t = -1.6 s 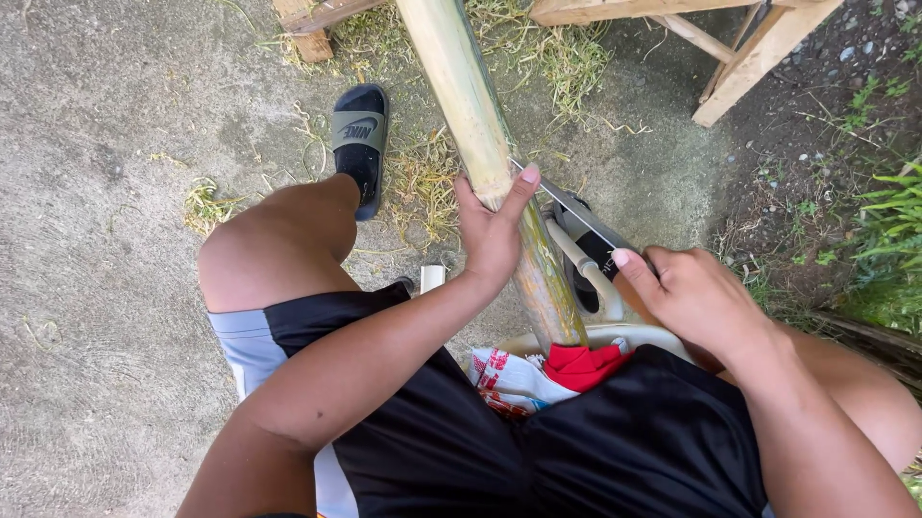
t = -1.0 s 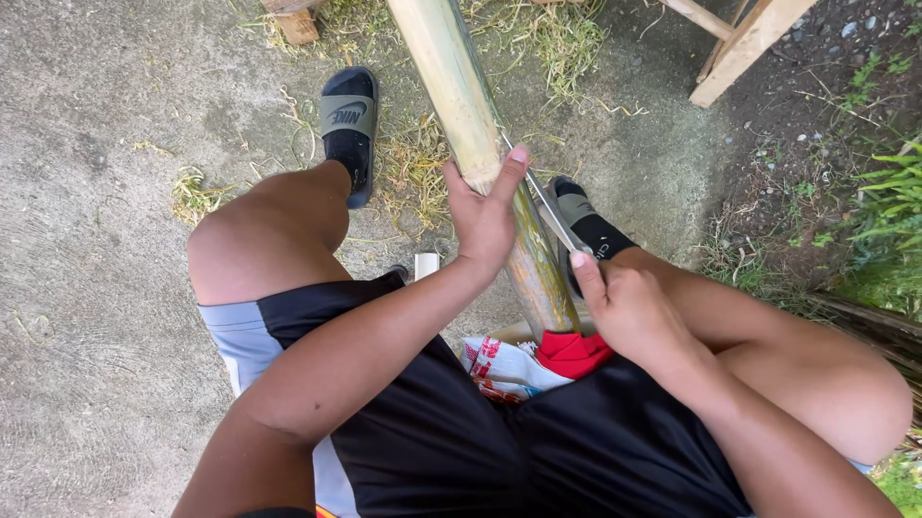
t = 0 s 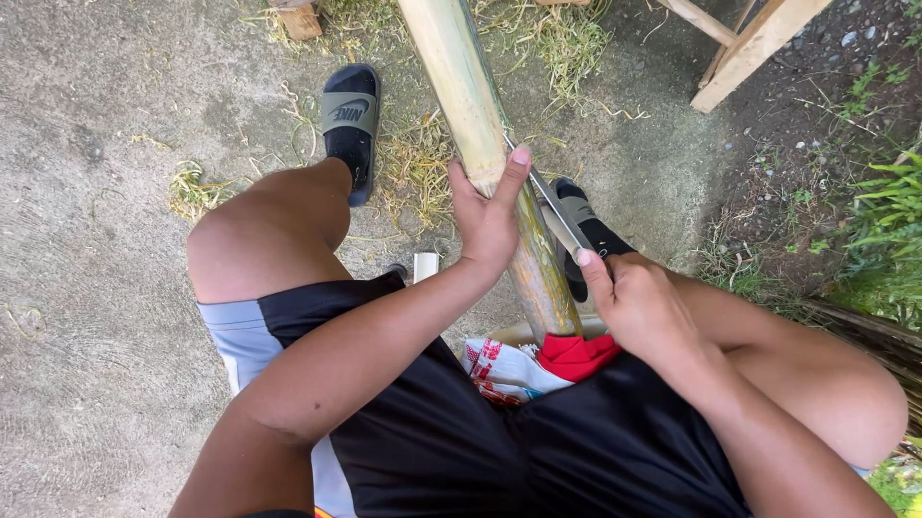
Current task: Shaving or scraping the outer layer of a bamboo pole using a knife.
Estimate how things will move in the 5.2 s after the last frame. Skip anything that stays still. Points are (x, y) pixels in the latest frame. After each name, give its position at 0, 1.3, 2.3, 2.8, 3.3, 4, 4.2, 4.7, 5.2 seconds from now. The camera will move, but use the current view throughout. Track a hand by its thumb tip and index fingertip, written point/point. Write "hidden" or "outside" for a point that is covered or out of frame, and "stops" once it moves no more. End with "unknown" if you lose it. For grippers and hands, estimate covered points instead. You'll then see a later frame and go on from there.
long metal knife: (575, 242) (585, 239) (560, 210) (547, 194) (531, 172) (529, 154) (547, 158) (627, 270) (615, 277)
partly shaved bamboo pole: (487, 165) (486, 164) (503, 165) (507, 164) (521, 160) (527, 170) (530, 177) (534, 173) (528, 166)
left hand: (521, 156)/(491, 149) (520, 159)/(489, 153) (491, 144)/(496, 147) (481, 157)/(501, 149) (495, 153)/(498, 135) (508, 134)/(504, 137) (487, 134)/(516, 128) (512, 156)/(507, 141) (564, 168)/(508, 136)
right hand: (583, 257)/(607, 290) (599, 253)/(615, 286) (574, 225)/(583, 254) (563, 214)/(585, 231) (550, 195)/(573, 213) (550, 180)/(557, 207) (574, 179)/(570, 218) (633, 304)/(623, 326) (631, 307)/(615, 323)

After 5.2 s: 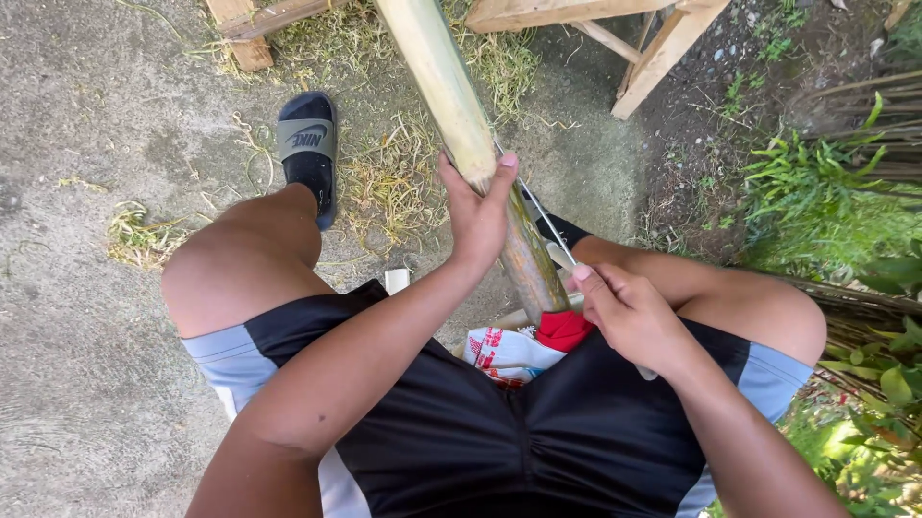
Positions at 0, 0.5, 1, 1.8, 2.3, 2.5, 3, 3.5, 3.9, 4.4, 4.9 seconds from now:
long metal knife: (565, 250) (584, 235) (588, 240) (550, 251) (581, 255) (584, 260) (560, 267) (552, 267) (555, 264) (554, 263) (573, 231)
left hand: (510, 159)/(454, 137) (518, 153)/(454, 138) (516, 149)/(452, 143) (493, 148)/(462, 144) (477, 155)/(458, 148) (504, 157)/(461, 147) (496, 153)/(464, 147) (495, 148)/(467, 143) (497, 144)/(469, 139) (502, 141)/(465, 141) (453, 147)/(454, 144)
right hand: (582, 273)/(570, 291) (605, 254)/(594, 287) (593, 240)/(600, 293) (554, 252)/(552, 301) (598, 269)/(598, 312) (598, 269)/(597, 315) (562, 270)/(574, 325) (542, 270)/(557, 333) (559, 273)/(568, 314) (557, 273)/(571, 302) (574, 250)/(565, 276)

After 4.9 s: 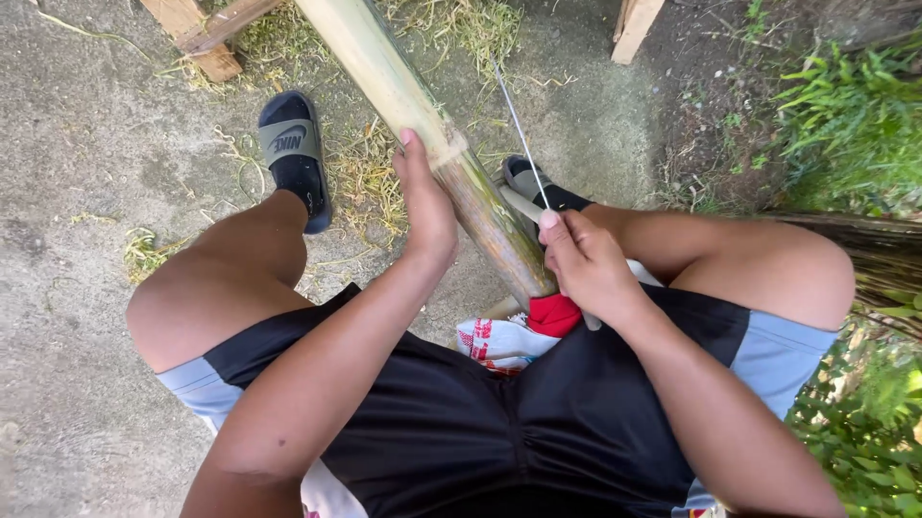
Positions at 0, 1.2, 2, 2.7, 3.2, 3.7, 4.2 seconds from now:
long metal knife: (545, 200) (537, 209) (518, 232) (524, 222) (515, 236) (523, 227) (494, 241)
partly shaved bamboo pole: (438, 145) (417, 156) (413, 160) (409, 166) stops
left hand: (400, 135)/(413, 129) (444, 143)/(410, 140) (437, 142)/(406, 145) (434, 145)/(403, 146) (437, 144)/(406, 146) (435, 144)/(405, 147) (428, 144)/(409, 147)
right hand: (547, 221)/(545, 248) (554, 230)/(557, 239) (530, 246)/(538, 263) (539, 246)/(545, 260) (528, 256)/(537, 275) (535, 249)/(551, 277) (502, 263)/(518, 282)

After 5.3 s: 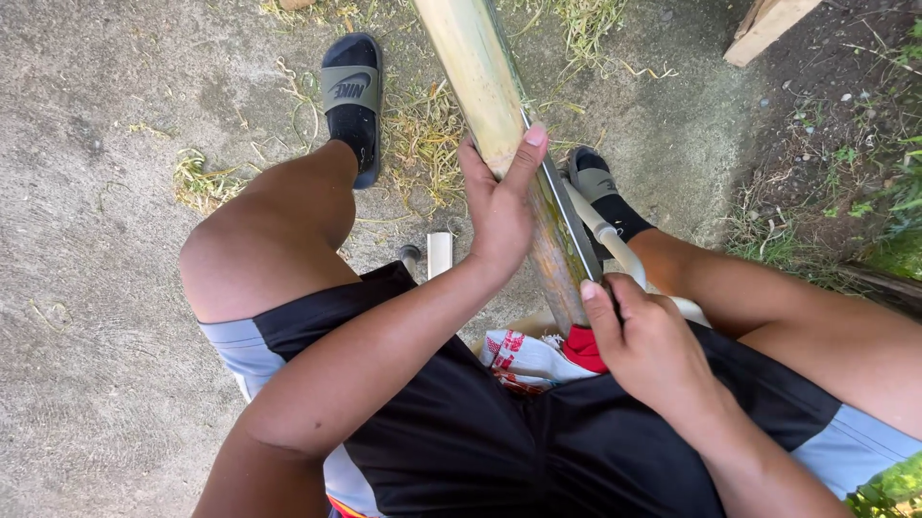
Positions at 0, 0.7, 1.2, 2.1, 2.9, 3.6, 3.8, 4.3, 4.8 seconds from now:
long metal knife: (583, 263) (708, 167) (707, 175) (624, 167) (532, 125) (513, 59) (540, 97) (525, 133) (521, 128)
partly shaved bamboo pole: (506, 152) (523, 148) (510, 147) (513, 141) (521, 106) (507, 128) (512, 130) (519, 128) (521, 123)
left hand: (534, 131)/(507, 125) (502, 137)/(507, 124) (470, 83)/(471, 103) (441, 46)/(461, 71) (537, 127)/(445, 54) (474, 72)/(436, 59) (463, 85)/(446, 66) (534, 137)/(439, 68) (527, 132)/(437, 66)
right hand: (587, 287)/(599, 297) (670, 219)/(664, 223) (672, 210)/(669, 212) (648, 185)/(641, 232) (539, 151)/(583, 135) (537, 94)/(560, 122) (562, 105)/(573, 132) (542, 158)/(579, 147) (534, 157)/(571, 141)

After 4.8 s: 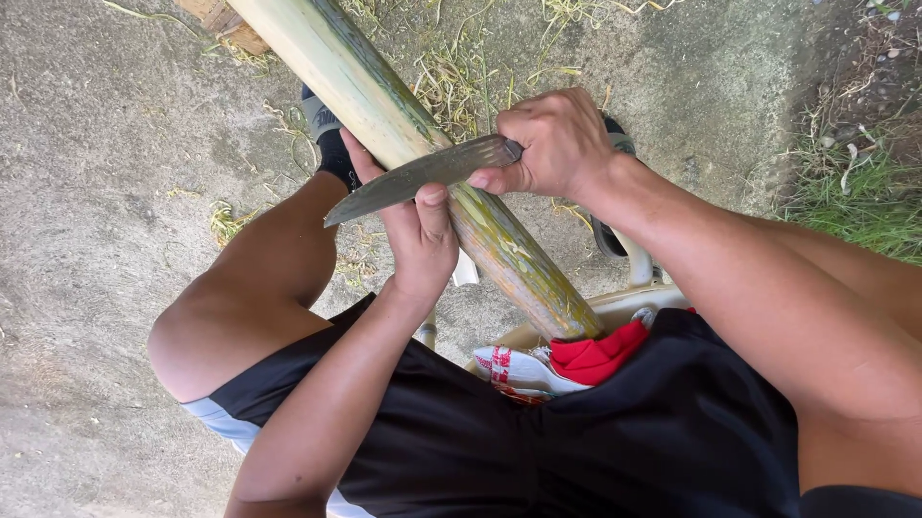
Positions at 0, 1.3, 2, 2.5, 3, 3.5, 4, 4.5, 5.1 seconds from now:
long metal knife: (461, 161) (462, 155) (418, 101) (339, 18) (465, 79) (590, 138) (567, 194) (559, 222) (541, 229)
partly shaved bamboo pole: (439, 173) (437, 180) (438, 180) (441, 193) (438, 183) (435, 171) (424, 161) (419, 160) (419, 151)
left hand: (435, 190)/(346, 136) (423, 183)/(348, 133) (352, 121)/(362, 130) (228, 31)/(296, 54) unknown
right hand: (474, 194)/(529, 152) (478, 182)/(536, 148) (427, 131)/(501, 116) (359, 64)/(424, 25) outside (605, 175)/(654, 195) (587, 223)/(634, 226) (563, 249)/(614, 264) (549, 249)/(599, 284)

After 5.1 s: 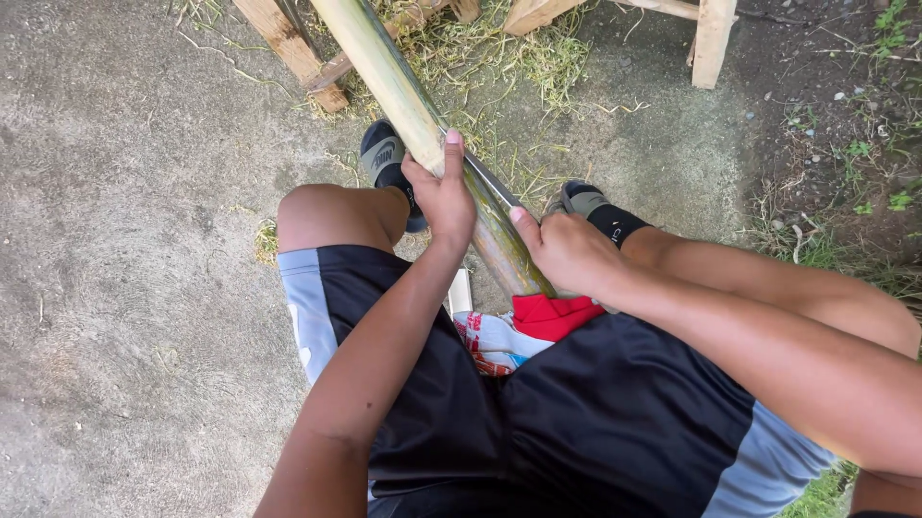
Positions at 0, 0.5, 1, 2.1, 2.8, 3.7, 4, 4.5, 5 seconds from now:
long metal knife: (511, 201) (526, 193) (508, 206) (539, 223) (536, 230) (520, 230) (533, 233) (528, 223) (536, 229)
right hand: (515, 211)/(553, 256) (527, 210)/(569, 233) (512, 212)/(544, 254) (560, 243)/(546, 236) (550, 264)/(546, 238) (524, 250)/(518, 248) (540, 249)/(530, 243) (538, 248)/(532, 248) (546, 251)/(535, 245)

